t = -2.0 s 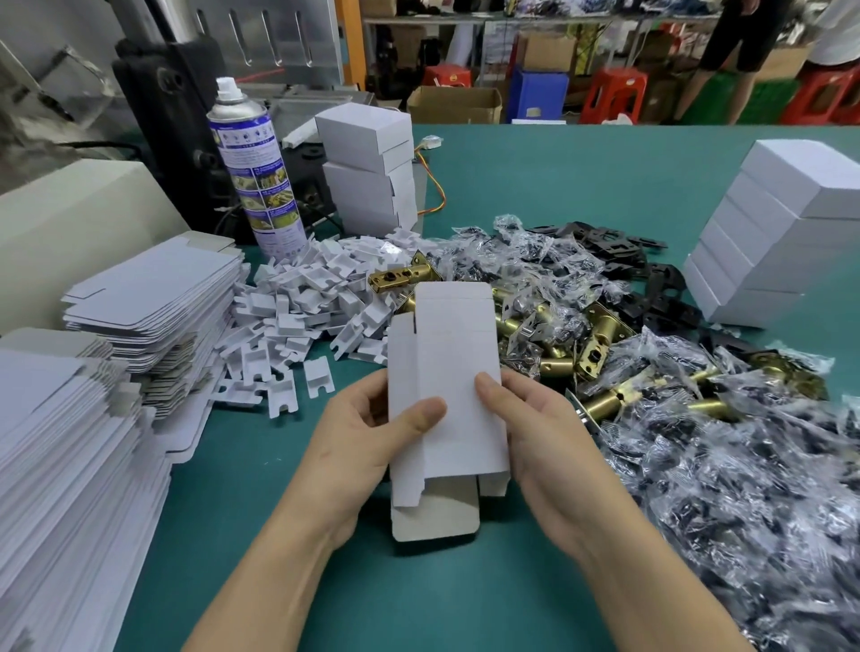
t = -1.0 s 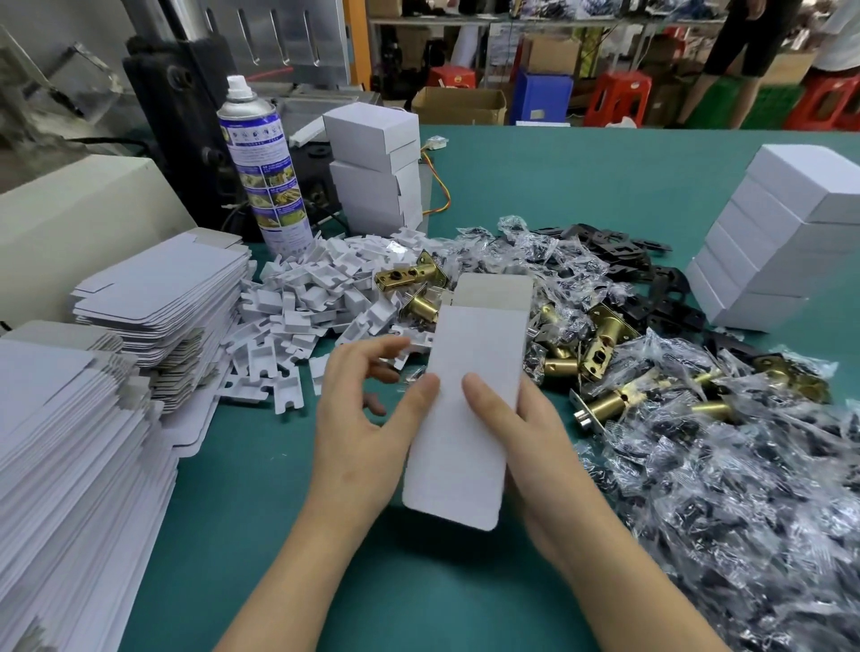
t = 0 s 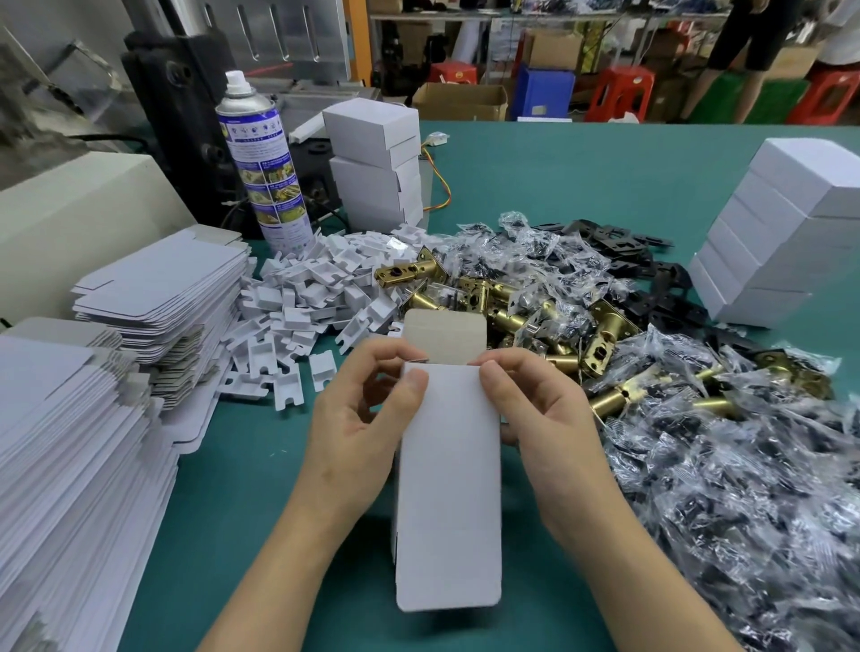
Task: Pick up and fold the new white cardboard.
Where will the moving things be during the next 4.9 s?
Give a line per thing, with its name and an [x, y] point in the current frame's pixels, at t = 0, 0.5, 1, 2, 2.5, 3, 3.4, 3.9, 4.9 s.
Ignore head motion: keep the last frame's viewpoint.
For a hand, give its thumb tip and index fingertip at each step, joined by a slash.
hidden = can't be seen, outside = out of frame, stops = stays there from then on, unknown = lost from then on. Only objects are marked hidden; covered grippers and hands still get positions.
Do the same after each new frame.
white cardboard box: [449, 460] [434, 494] [423, 494] [420, 506] [427, 505] [426, 506] [417, 483] [469, 490] [479, 485]
left hand: [420, 375]/[426, 367] [426, 374]/[431, 398] [427, 377]/[440, 394] [422, 369]/[438, 384] [426, 375]/[448, 381] [432, 379]/[444, 397] [387, 356]/[398, 383] [428, 380]/[428, 389] [420, 381]/[444, 361]
right hand: [479, 363]/[468, 378] [489, 373]/[490, 362] [484, 407]/[471, 359] [460, 395]/[443, 384] [463, 397]/[452, 391] [457, 397]/[449, 395] [458, 386]/[471, 368] [467, 382]/[462, 373] [457, 403]/[460, 392]

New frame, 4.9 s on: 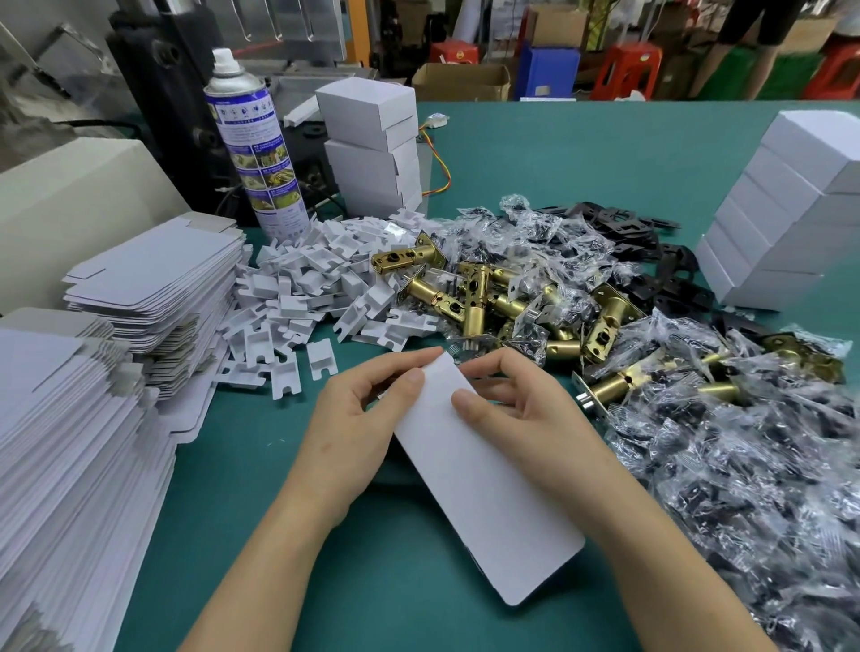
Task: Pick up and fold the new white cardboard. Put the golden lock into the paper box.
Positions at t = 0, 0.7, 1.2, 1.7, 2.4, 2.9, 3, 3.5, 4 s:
white cardboard box: [478, 473] [482, 477] [491, 485] [491, 490] [452, 370] [452, 387] [455, 389] [471, 401] [470, 398]
golden lock latch: [474, 304] [474, 304] [474, 304] [474, 304] [474, 304] [474, 304] [474, 304] [481, 283] [473, 272]
left hand: [418, 369]/[442, 348] [424, 375]/[453, 355] [426, 385]/[457, 360] [427, 383]/[456, 353] [384, 349]/[410, 351] [442, 417]/[436, 371] [443, 423]/[439, 374] [454, 437]/[446, 397] [453, 432]/[450, 391]
right hand: [455, 391]/[459, 379] [455, 393]/[454, 348] [458, 387]/[465, 369] [469, 376]/[457, 378] [464, 385]/[483, 364] [517, 407]/[464, 363] [526, 387]/[479, 352] [506, 282]/[489, 275] [457, 283]/[481, 272]

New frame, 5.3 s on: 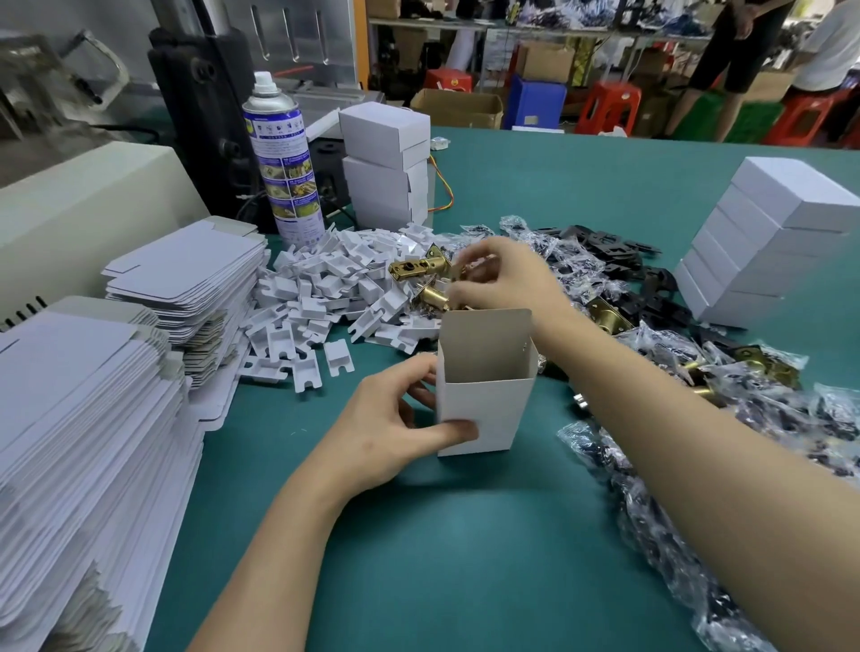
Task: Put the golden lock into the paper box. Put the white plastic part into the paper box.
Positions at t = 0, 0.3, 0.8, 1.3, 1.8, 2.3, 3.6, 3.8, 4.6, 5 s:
golden lock latch: [466, 276] [552, 218] [512, 339] hidden hidden hidden hidden hidden hidden hidden
white plastic part: hidden hidden hidden hidden hidden hidden [518, 321] [518, 355] [483, 349] [508, 368]
left hand: [468, 428]/[468, 387] [470, 418]/[469, 377] [473, 417]/[470, 374] [472, 422]/[471, 377] [472, 433]/[476, 386] [472, 437]/[474, 392] [467, 435]/[469, 400] [468, 436]/[473, 396] [481, 370]/[472, 334] [501, 398]/[476, 329]
right hand: [450, 293]/[454, 268] [557, 183]/[569, 163] [493, 323]/[508, 298] [509, 329]/[505, 329] [559, 400]/[538, 388] [536, 346]/[503, 336] [551, 308]/[532, 298] [560, 339]/[536, 337] [508, 351]/[500, 339] [509, 351]/[514, 358]

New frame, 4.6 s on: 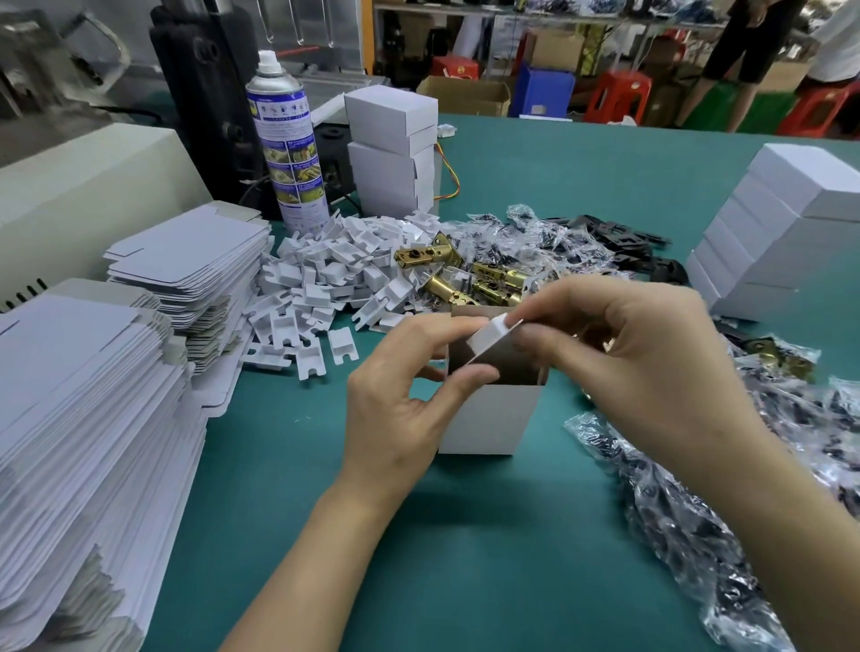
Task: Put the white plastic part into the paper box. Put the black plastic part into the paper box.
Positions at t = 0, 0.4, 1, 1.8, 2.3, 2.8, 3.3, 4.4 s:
white cardboard box: [492, 395] [491, 386] [490, 375] stops
white plastic part: [492, 336] [517, 356] hidden hidden hidden hidden hidden hidden
left hand: [489, 357]/[481, 321] [509, 386]/[485, 316] [506, 391]/[477, 297] [503, 393]/[476, 292] stops
right hand: [518, 338]/[510, 326] [519, 338]/[524, 346] [616, 244]/[616, 254] [675, 301]/[647, 292] [668, 307]/[670, 310] [654, 292]/[643, 268] [648, 286]/[650, 265] [600, 234]/[603, 187]

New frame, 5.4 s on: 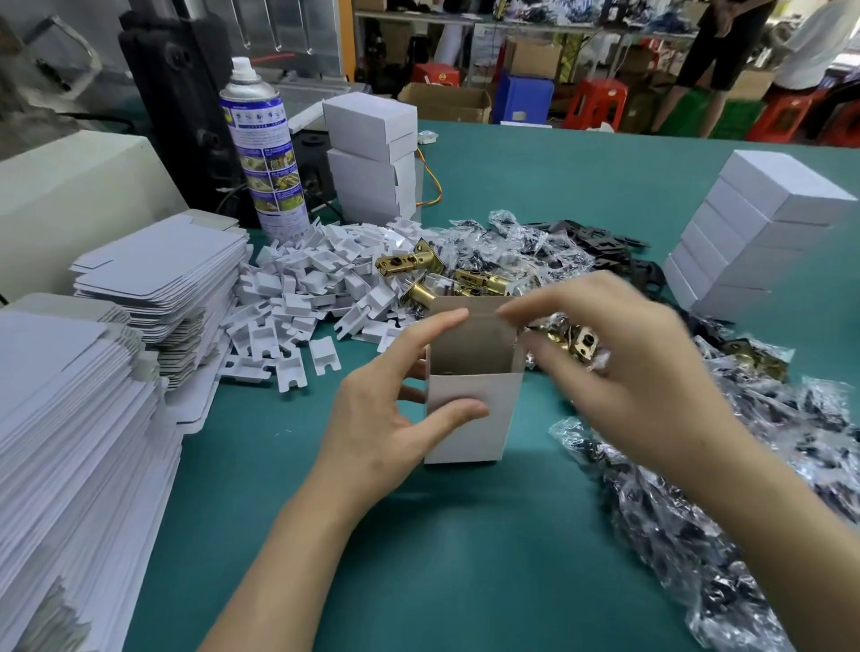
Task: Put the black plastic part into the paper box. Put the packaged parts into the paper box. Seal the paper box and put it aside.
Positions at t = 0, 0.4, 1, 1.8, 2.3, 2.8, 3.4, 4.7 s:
small clear bag of parts: [574, 437] [577, 439] [546, 296] [489, 367] [489, 367] hidden hidden hidden
left hand: [487, 408]/[464, 313] [489, 408]/[467, 313] [492, 407]/[469, 311] [432, 338]/[450, 321] [447, 350]/[457, 361] [454, 357]/[452, 321] [476, 376]/[465, 375] [458, 366]/[467, 353]
right hand: [531, 333]/[510, 313] [554, 456]/[566, 414] [559, 303]/[560, 299] [507, 339]/[510, 321] [503, 354]/[470, 334] [492, 370]/[507, 358] [523, 373]/[498, 356] [509, 370]/[488, 357]

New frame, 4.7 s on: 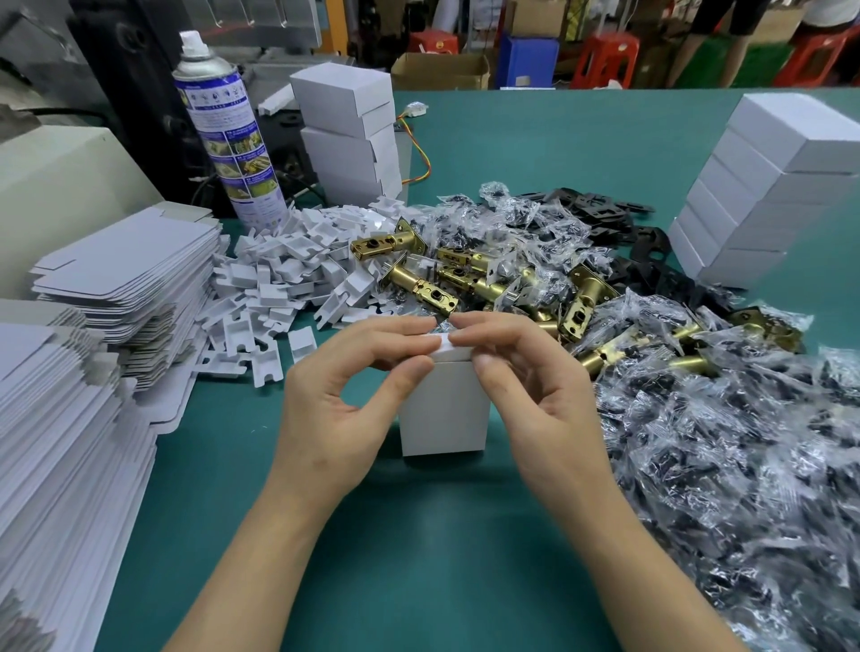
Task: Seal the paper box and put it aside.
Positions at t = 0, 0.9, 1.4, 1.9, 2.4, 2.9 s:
white cardboard box: [445, 395] [445, 395] [443, 394] [444, 390] [396, 318] [324, 23]
left hand: [423, 354]/[433, 340] [425, 354]/[438, 334] [427, 356]/[436, 339] [424, 358]/[439, 333] [322, 310]/[330, 284] [337, 311]/[338, 285]
right hand: [480, 356]/[455, 343] [465, 367]/[457, 340] [466, 365]/[469, 340] [452, 377]/[470, 316] [389, 369]/[435, 274] [317, 39]/[358, 25]

